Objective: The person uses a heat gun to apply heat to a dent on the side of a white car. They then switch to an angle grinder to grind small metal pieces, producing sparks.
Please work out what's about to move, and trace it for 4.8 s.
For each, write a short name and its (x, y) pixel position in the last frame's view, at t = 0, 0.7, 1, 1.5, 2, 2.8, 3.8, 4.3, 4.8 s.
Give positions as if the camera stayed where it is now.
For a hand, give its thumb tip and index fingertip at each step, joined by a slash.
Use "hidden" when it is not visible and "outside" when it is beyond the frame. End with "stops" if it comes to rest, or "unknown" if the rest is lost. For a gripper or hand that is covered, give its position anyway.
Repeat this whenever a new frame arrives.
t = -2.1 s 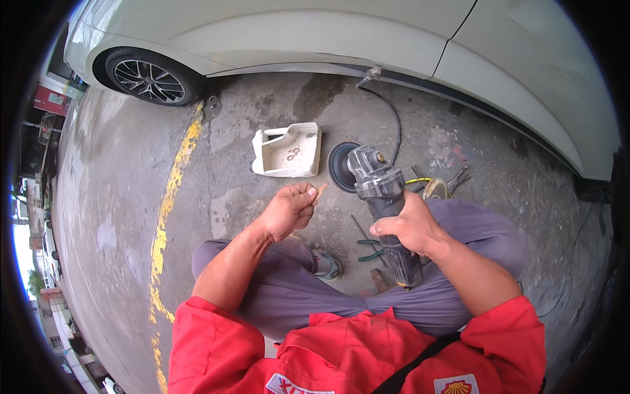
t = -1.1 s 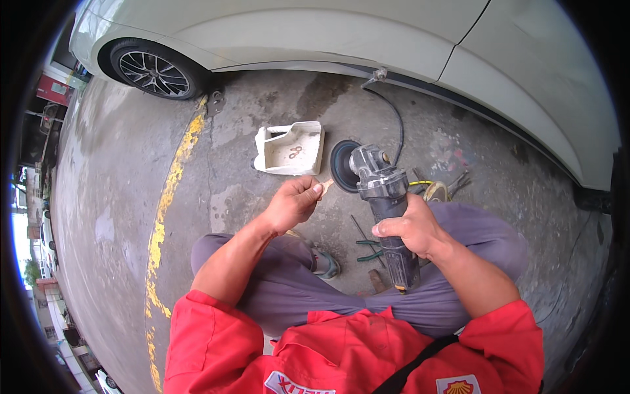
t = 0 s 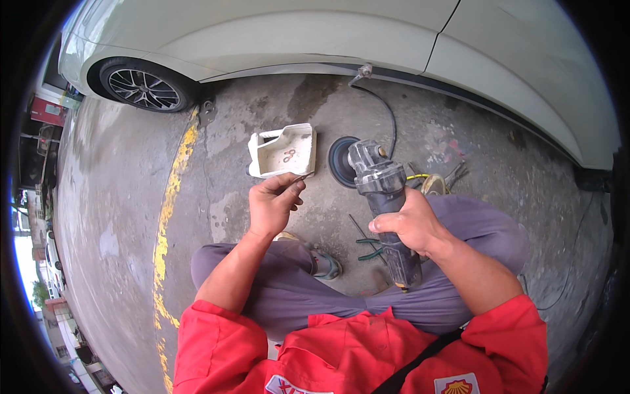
angle grinder: (382, 193) (383, 192) (378, 193) (376, 196) (376, 195) (372, 196) (418, 176) (413, 180) (385, 183)
small copper piece: hidden hidden hidden hidden hidden hidden (339, 166) (341, 170) (300, 171)
left hand: (300, 184)/(301, 180) (295, 182)/(298, 176) (301, 181)/(301, 179) (301, 181)/(301, 182) (300, 181)/(301, 179) (303, 182)/(306, 179) (347, 177)/(343, 173) (339, 172)/(334, 169) (292, 175)/(295, 176)
right hand: (373, 225)/(376, 207) (373, 223)/(376, 203) (370, 225)/(375, 206) (368, 226)/(376, 205) (367, 227)/(373, 210) (366, 227)/(373, 206) (405, 202)/(409, 193) (398, 205)/(403, 191) (373, 217)/(377, 197)

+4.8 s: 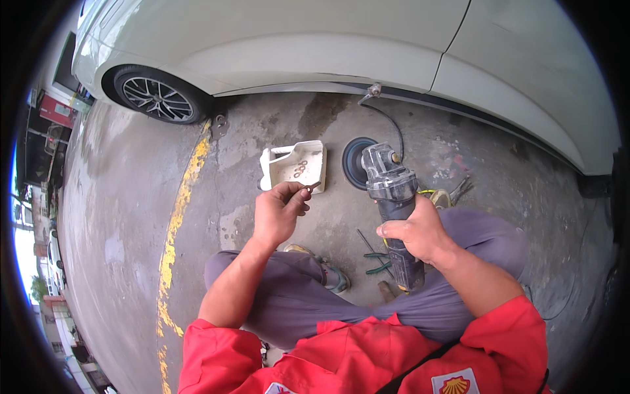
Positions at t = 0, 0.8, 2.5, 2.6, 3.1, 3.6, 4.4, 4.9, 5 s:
angle grinder: (393, 198) (384, 208) (385, 211) (383, 210) (387, 209) (386, 208) (387, 208) (382, 212) (381, 213)
small copper piece: (313, 186) (323, 189) (325, 194) (325, 194) (320, 193) (322, 191) (319, 192) (325, 195) (325, 194)
left hand: (306, 190)/(308, 192) (316, 196)/(316, 193) (317, 199)/(319, 199) (319, 199)/(321, 199) (312, 193)/(316, 194) (316, 194)/(317, 196) (315, 198)/(316, 197) stops
right hand: (382, 230)/(386, 211) (377, 237)/(383, 225) (377, 239)/(383, 230) (376, 240)/(383, 231) (379, 237)/(387, 218) (378, 237)/(385, 218) (379, 237)/(386, 220) (375, 240)/(384, 226) (374, 240)/(383, 227)

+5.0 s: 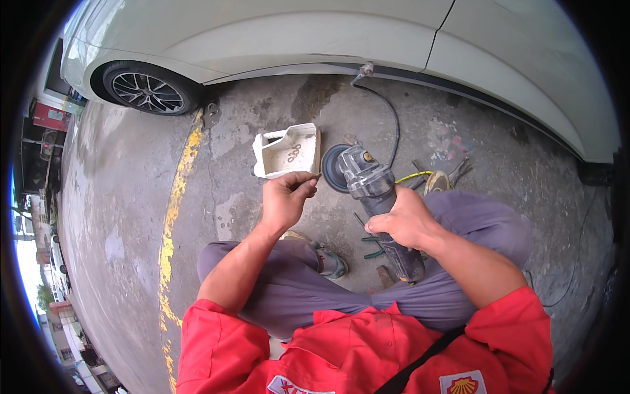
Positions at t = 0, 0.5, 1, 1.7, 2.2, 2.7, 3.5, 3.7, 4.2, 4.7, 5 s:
left hand: (312, 181)/(313, 179) (311, 183)/(311, 179) (308, 182)/(309, 179) (315, 184)/(315, 181) (313, 183)/(313, 185) (311, 184)/(310, 187) (307, 183)/(308, 180) (307, 181)/(308, 181) (300, 174)/(304, 179) (309, 179)/(310, 184) (307, 178)/(309, 183)

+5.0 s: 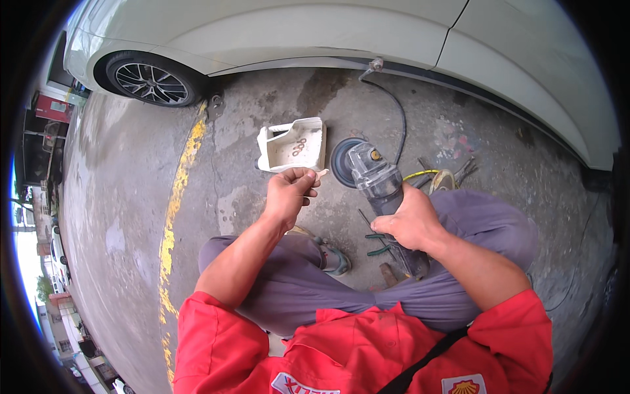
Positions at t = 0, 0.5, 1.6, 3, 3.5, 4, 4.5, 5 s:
angle grinder: (381, 190) (381, 191) (401, 182) (434, 173) (388, 178) (384, 186) stops
small copper piece: (322, 173) (320, 179) (338, 185) (305, 164) hidden hidden hidden hidden
small copper piece: hidden hidden hidden (367, 183) (307, 164) (318, 166) stops
left hand: (314, 173)/(315, 178) (313, 177)/(315, 180) (330, 183)/(332, 186) (362, 178)/(361, 176) (299, 168)/(305, 172) (313, 175)/(319, 173) stops
right hand: (378, 221)/(388, 199) (375, 223)/(385, 200) (387, 209)/(393, 196) (419, 200)/(423, 187) (376, 214)/(382, 193) (374, 218)/(377, 198) (374, 221)/(377, 202) (375, 223)/(380, 205)

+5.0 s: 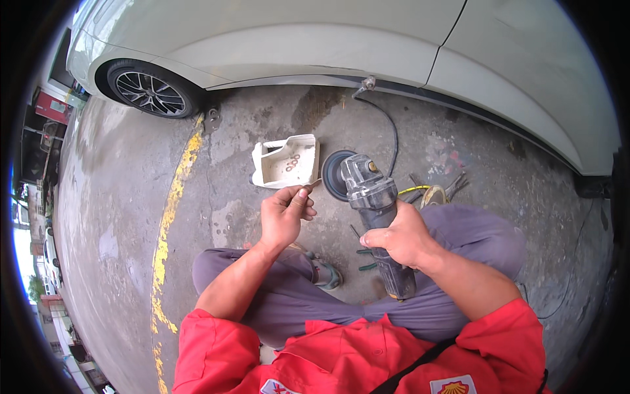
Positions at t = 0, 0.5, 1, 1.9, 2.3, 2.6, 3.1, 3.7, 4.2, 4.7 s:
small copper piece: (313, 184) (311, 187) (312, 190) (307, 202) (314, 196) (317, 198) (319, 195) (309, 189) (312, 195) (312, 195)
left hand: (304, 192)/(311, 191) (301, 190)/(307, 200) (304, 193)/(308, 206) (301, 196)/(296, 211) (304, 197)/(299, 212) (306, 198)/(300, 215) (308, 197)/(302, 214) (306, 200)/(307, 190) (306, 202)/(307, 194) (300, 197)/(304, 187)

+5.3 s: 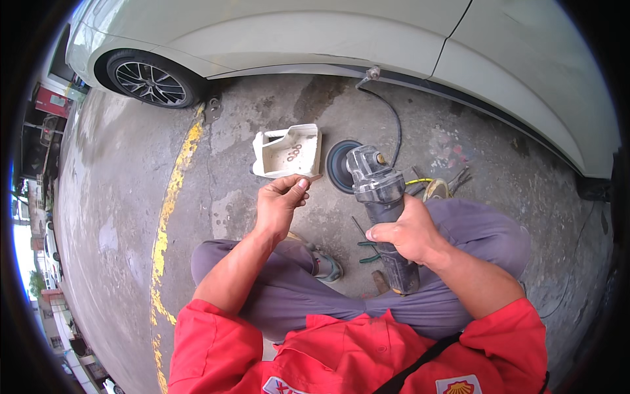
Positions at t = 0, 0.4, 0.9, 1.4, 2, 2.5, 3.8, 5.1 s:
angle grinder: (380, 199) (378, 201) (381, 198) (379, 199) (401, 191) (436, 183) (379, 199) (385, 196)
small copper piece: (313, 178) (313, 176) (311, 178) (313, 180) (304, 157) (293, 168) hidden hidden
left hand: (305, 181)/(308, 181) (303, 180)/(305, 178) (304, 181)/(305, 182) (305, 182)/(305, 183) (294, 160)/(296, 163) (337, 168)/(331, 168) (297, 187)/(304, 190) (304, 185)/(303, 190)
right hand: (371, 233)/(374, 212) (369, 234)/(372, 213) (370, 229)/(378, 212) (369, 231)/(377, 208) (387, 217)/(394, 203) (421, 206)/(424, 198) (371, 234)/(378, 210) (374, 230)/(379, 210)

